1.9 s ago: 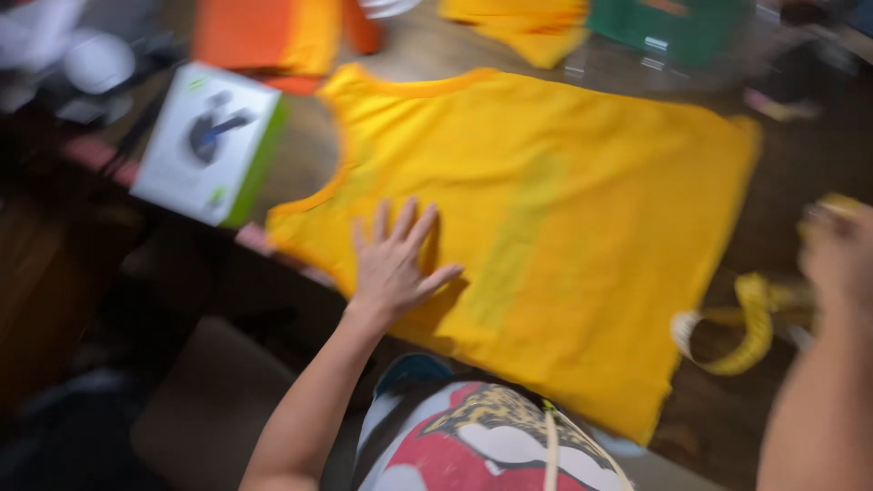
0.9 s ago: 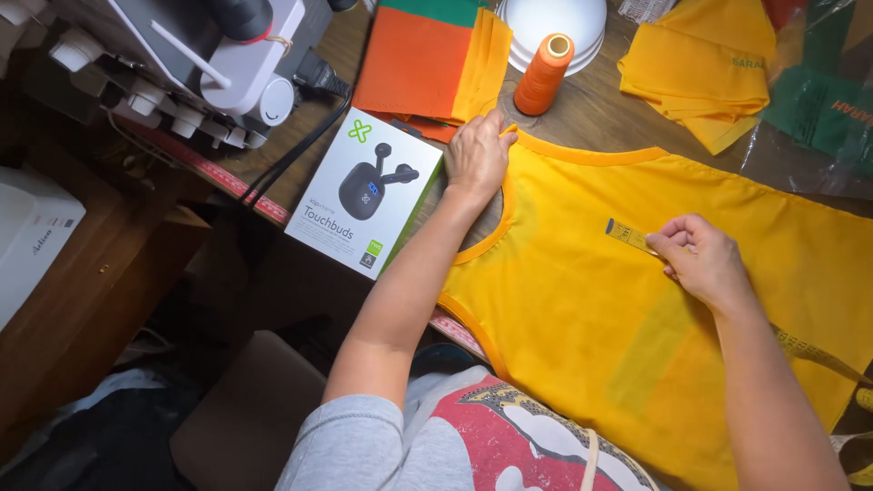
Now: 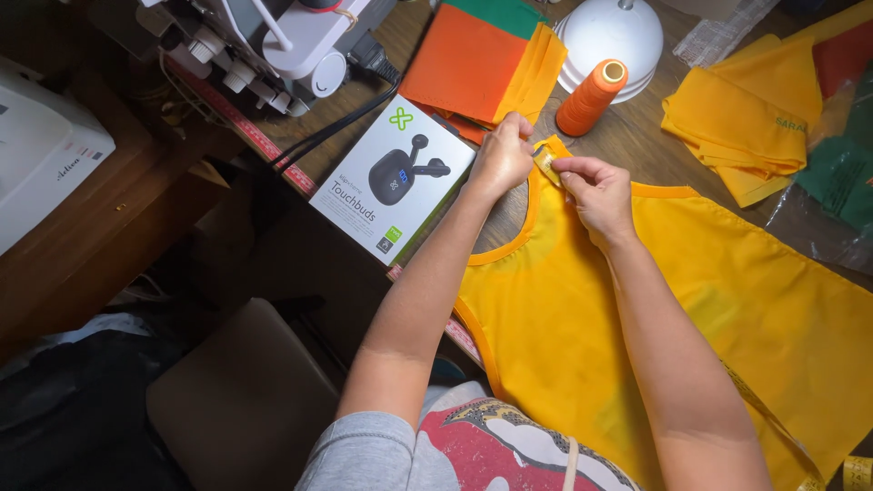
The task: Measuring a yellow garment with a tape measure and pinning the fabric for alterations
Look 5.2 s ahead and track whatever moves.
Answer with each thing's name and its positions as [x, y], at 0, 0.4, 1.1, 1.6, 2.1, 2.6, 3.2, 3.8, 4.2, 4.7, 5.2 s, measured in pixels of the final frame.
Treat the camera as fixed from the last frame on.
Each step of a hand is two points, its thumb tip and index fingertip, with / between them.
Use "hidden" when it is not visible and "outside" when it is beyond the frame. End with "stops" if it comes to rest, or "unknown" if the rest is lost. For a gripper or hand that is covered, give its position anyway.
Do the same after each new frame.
yellow sleeveless garment: [668, 327] [677, 332] [696, 331] [683, 333] [696, 357] [710, 358] stops
tape measure: [757, 402] [759, 404] [748, 383] [771, 406] [762, 400] [804, 462] outside [847, 358] [850, 359] stops
left hand: [526, 145]/[529, 134] [522, 150]/[529, 138] [528, 143]/[532, 146] [523, 146]/[531, 142] [528, 151]/[524, 146] [529, 144]/[521, 146] [516, 142]/[512, 134] [523, 139]/[519, 140] stops
right hand: [564, 176]/[556, 161] [561, 170]/[558, 154] [553, 172]/[556, 162] [563, 158]/[561, 153] [555, 170]/[550, 163] [593, 191]/[594, 210] [707, 288]/[715, 285] [848, 376]/[868, 369] [857, 379]/outside [857, 377]/outside [849, 374]/[867, 378]

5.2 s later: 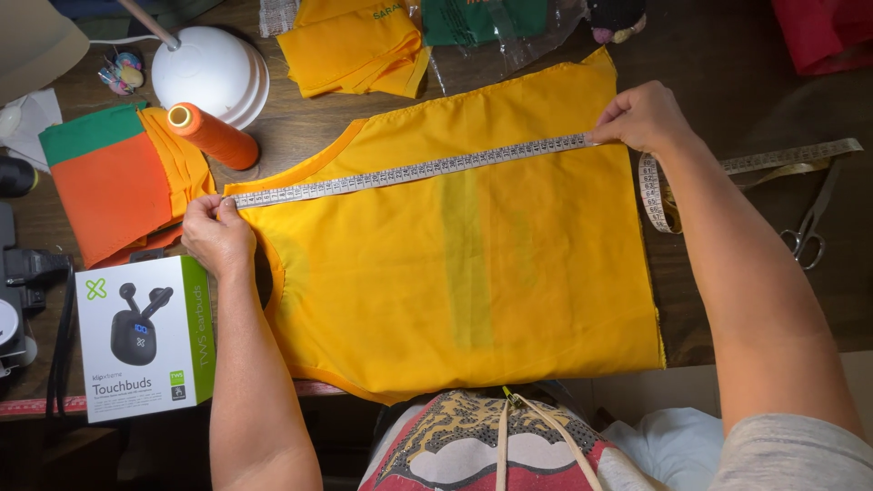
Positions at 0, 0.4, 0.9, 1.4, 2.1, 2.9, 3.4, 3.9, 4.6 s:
yellow sleeveless garment: [447, 243] [447, 243] [447, 243] [447, 243] [447, 243] [457, 235] [469, 211] [457, 207] [455, 202]
tape measure: [546, 146] [547, 148] [548, 149] [551, 148] [720, 157] [714, 164] stops
left hand: [227, 201]/[224, 203] [226, 203]/[223, 203] [224, 201]/[220, 204] [549, 197]/[559, 175] [550, 179]/[572, 152] [571, 140]/[576, 147] [574, 151]/[633, 126] [592, 127]/[583, 125] [587, 68]/[626, 74]
right hand: [583, 140]/[595, 132] [587, 140]/[598, 136] [584, 142]/[598, 139] [592, 142]/[595, 134] [755, 98]/[771, 88] [605, 167]/[619, 164] [593, 159]/[586, 167] [551, 163]/[550, 163] [541, 176]/[550, 179]

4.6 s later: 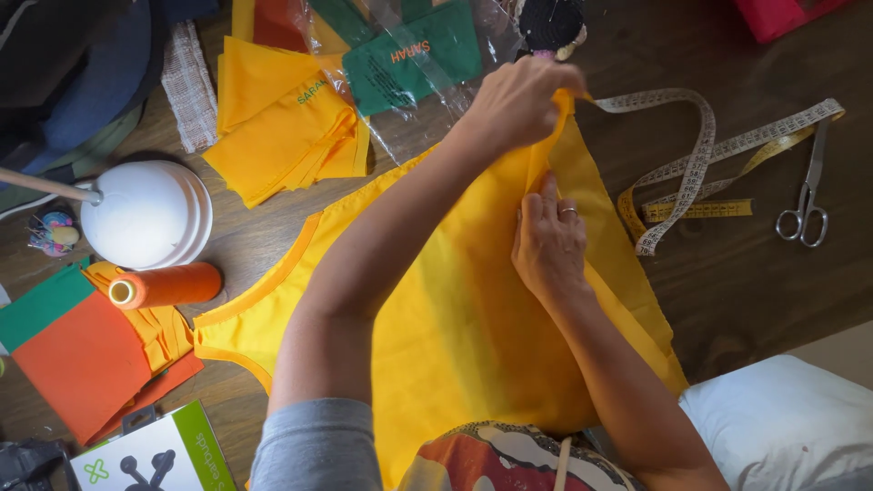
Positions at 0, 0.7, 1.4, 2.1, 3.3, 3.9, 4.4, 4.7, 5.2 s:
yellow sleeveless garment: [443, 300] [452, 315] [451, 319] [455, 308] [445, 298] stops
left hand: [542, 96]/[585, 90] [530, 137]/[545, 103] [529, 196]/[560, 173] [553, 183]/[557, 179] [542, 198]/[540, 164] [549, 164]/[563, 157] [544, 168]/[557, 160] [532, 176]/[548, 161] [528, 181]/[551, 159]
right hand: [523, 214]/[533, 215] [519, 217]/[533, 202] [516, 231]/[529, 219] [564, 160]/[569, 155] [583, 162]/[588, 167] [565, 174]/[566, 184] stops

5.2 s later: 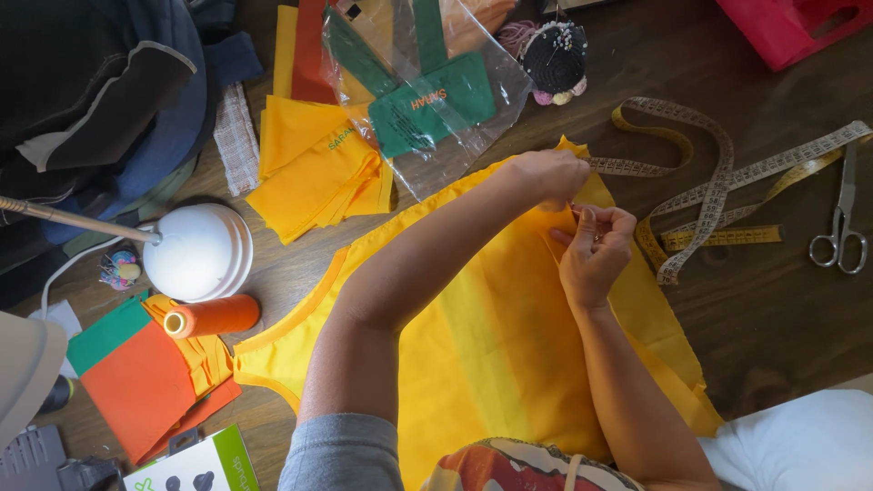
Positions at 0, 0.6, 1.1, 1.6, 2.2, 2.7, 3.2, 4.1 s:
yellow sleeveless garment: [471, 334] [475, 329] [475, 329] [475, 324] [477, 327] [477, 327] [476, 335] [475, 360]
left hand: [553, 211]/[576, 188] [562, 220]/[572, 190] [558, 210]/[570, 189] [561, 196]/[569, 204] [562, 194]/[571, 204] [563, 198]/[568, 206] [591, 187]/[599, 179] [583, 263]/[576, 203]
right hand: [590, 207]/[590, 216] [571, 213]/[579, 222] [571, 217]/[578, 223] [579, 215]/[583, 222] [577, 215]/[584, 224] [578, 214]/[585, 222] [580, 220]/[586, 216] [605, 335]/[613, 303]

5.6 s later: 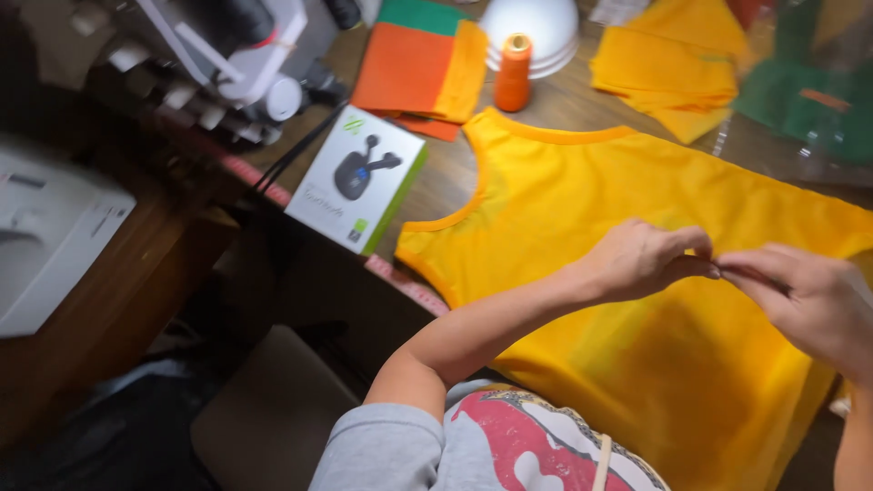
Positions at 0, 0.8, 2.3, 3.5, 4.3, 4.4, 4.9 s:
yellow sleeveless garment: [634, 314] [634, 314] [634, 314] [634, 314] [610, 283] [611, 286] [683, 276]
tape measure: [723, 269] [703, 231] [697, 245] [710, 264] [580, 331] [580, 335] [650, 318]
left hand: [715, 272]/[702, 259] [482, 118]/[474, 116] [456, 123]/[452, 126] [455, 109]/[448, 112] [405, 238]/[403, 239] [406, 242]/[405, 238] [461, 228]/[459, 232]
right hand: [731, 273]/[725, 261] [835, 276]/[832, 296] [818, 295]/[827, 285] [815, 337]/[811, 332] [693, 454]/[721, 425] [686, 443]/[718, 426] [791, 396]/[829, 379]

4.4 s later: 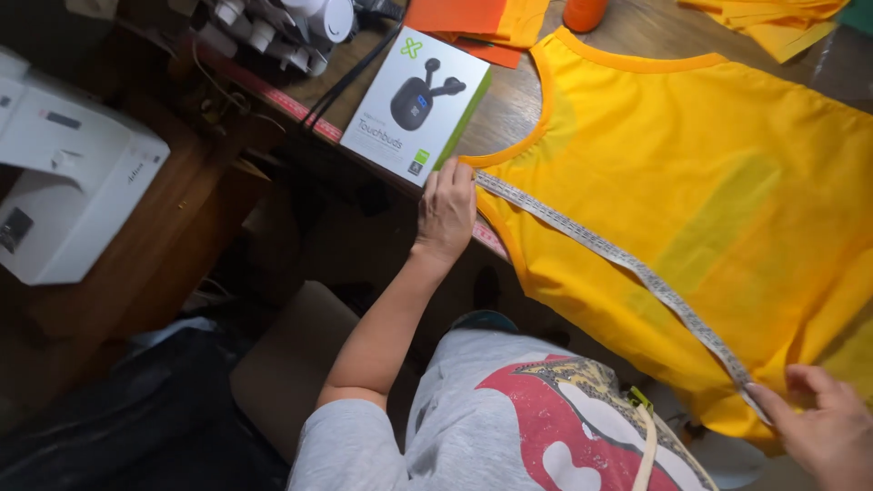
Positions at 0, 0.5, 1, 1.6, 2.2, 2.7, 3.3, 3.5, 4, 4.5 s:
yellow sleeveless garment: [689, 225] [763, 215] [749, 222] [751, 222] [743, 228] [735, 233] [735, 236] [744, 235] [730, 231] [747, 220]
tape measure: [648, 280] [727, 283] [705, 294] outside outside outside outside outside outside outside
left hand: [469, 182]/[469, 177] [524, 168]/[522, 173] [515, 188]/[512, 193] [545, 193]/[541, 172] [760, 467]/[857, 412] [832, 410]/outside outside [852, 410]/[864, 416] [826, 455]/[865, 443] [846, 402]/[834, 401]
right hand: [754, 390]/[789, 373] [868, 343]/outside [846, 364]/outside outside [870, 461]/outside [837, 457]/[851, 467] outside [860, 483]/outside [841, 469]/[866, 479] outside

